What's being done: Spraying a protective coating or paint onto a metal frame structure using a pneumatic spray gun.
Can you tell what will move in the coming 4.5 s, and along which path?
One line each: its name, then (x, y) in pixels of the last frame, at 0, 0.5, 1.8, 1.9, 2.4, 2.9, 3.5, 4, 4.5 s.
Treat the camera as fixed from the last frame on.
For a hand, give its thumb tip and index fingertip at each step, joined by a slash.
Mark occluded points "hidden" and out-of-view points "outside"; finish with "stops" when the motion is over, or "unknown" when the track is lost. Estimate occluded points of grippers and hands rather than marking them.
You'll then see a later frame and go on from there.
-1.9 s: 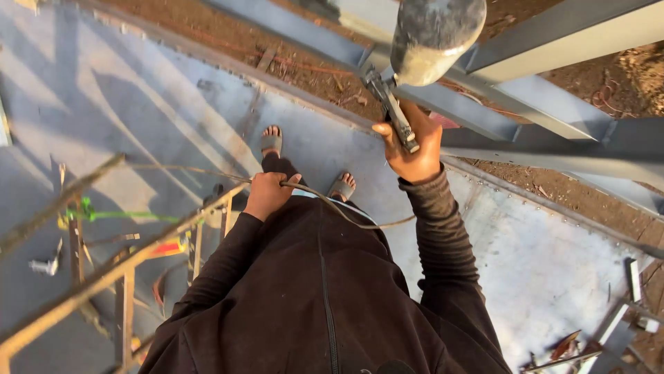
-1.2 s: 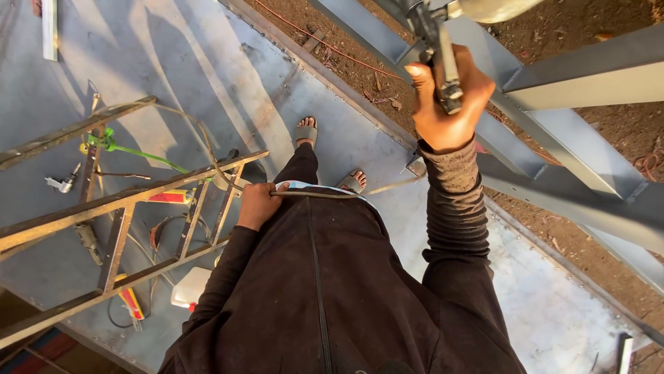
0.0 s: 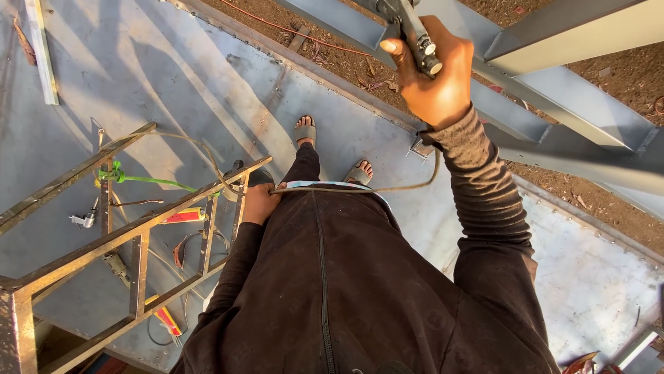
metal spray gun with paint cup: (410, 19) outside (422, 26) (431, 13) outside outside outside outside outside
left hand: (286, 183)/(268, 201) (287, 176)/(270, 194) (288, 175)/(270, 192) (288, 173)/(271, 191) (289, 167)/(273, 184) stops
right hand: (386, 37)/(410, 53) outside (394, 58)/(409, 38) (397, 49)/(414, 61) outside (403, 41)/(422, 27) outside outside outside

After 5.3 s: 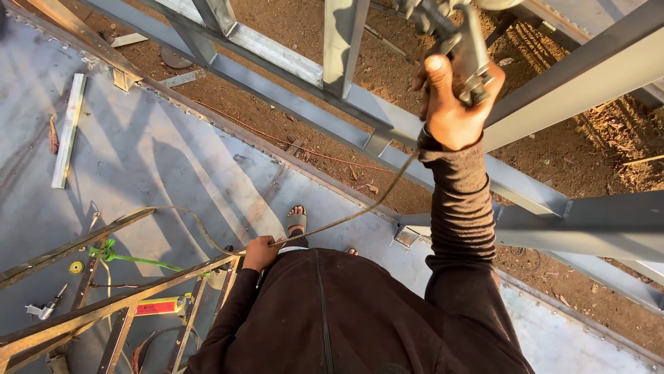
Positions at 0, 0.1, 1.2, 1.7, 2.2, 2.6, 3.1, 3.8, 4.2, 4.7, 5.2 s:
metal spray gun with paint cup: (465, 31) (457, 45) (457, 59) (481, 23) outside (462, 38) outside (443, 62) outside (428, 72) (393, 144)
thin air hose: (284, 241) (284, 243) (283, 243) (279, 237) (273, 230) (277, 241) (282, 235) (283, 244) (274, 222) (287, 237) (309, 279)
left hand: (284, 239)/(269, 253) (284, 240)/(268, 254) (284, 239)/(269, 252) (283, 234)/(269, 246) (282, 226)/(266, 236) (280, 234)/(262, 246) (283, 233)/(269, 242) (282, 240)/(267, 253) (277, 221)/(257, 233) (280, 233)/(265, 245) (279, 282)/(272, 288)
right hand: (432, 58)/(460, 13) (423, 73)/(448, 28) (420, 96)/(440, 49) (432, 55)/(463, 9) outside (415, 75)/(444, 38) outside/(446, 9) (408, 91)/(419, 91) outside (398, 101)/(410, 110) (374, 175)/(388, 168)

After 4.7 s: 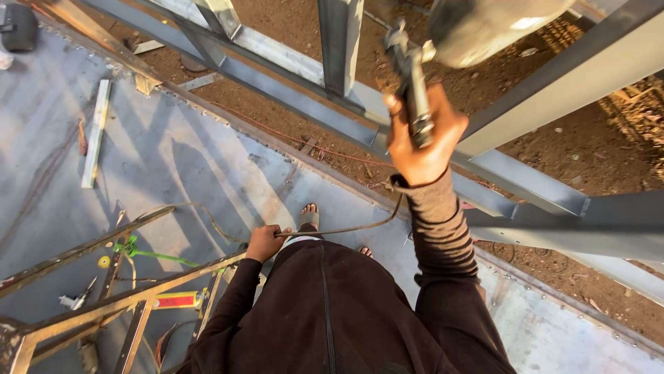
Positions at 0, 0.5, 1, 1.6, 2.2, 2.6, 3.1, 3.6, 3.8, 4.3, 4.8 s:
metal spray gun with paint cup: (420, 64) (393, 140) (458, 110) (399, 213) (314, 210) (322, 208) (354, 211) (333, 204) (327, 207) (330, 189) (337, 188)
thin air hose: (290, 234) (314, 276) (322, 280) (277, 194) (276, 170) (273, 167) (265, 152) (285, 163) (280, 169) (269, 157) (279, 159)
left hand: (289, 230)/(274, 243) (288, 279)/(280, 285) (301, 280)/(290, 291) (306, 241)/(318, 217) (283, 262)/(296, 261) (281, 260)/(294, 257) (318, 184)/(319, 180) (337, 203)/(357, 173) (337, 199)/(352, 174) (332, 190)/(345, 158) (284, 132)/(291, 122)
right hand: (389, 95)/(404, 104) (373, 172)/(387, 165) (427, 126)/(440, 104) (376, 221)/(379, 217) (285, 204)/(304, 200) (287, 195)/(301, 194) (323, 208)/(327, 204) (314, 222)/(319, 219) (317, 241)/(315, 223) (305, 216)/(310, 209) (303, 189)/(311, 187)

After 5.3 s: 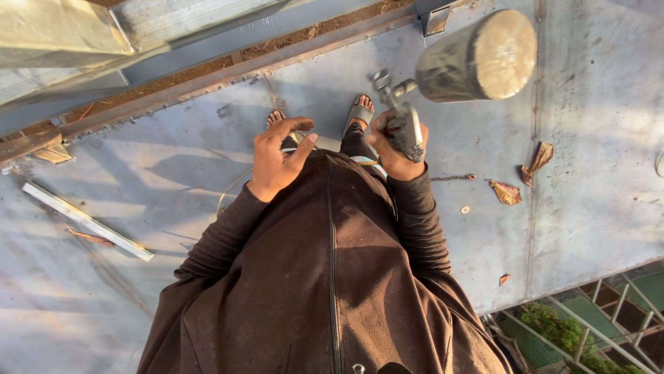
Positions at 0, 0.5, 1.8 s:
metal spray gun with paint cup: (417, 91) (469, 81) (393, 90)
thin air hose: (295, 140) (313, 145) (306, 154)
left hand: (314, 133)/(311, 120) (298, 131)/(296, 125) (269, 134)/(271, 133)
right hand: (367, 127)/(376, 125) (408, 96)/(421, 95) (341, 127)/(356, 127)

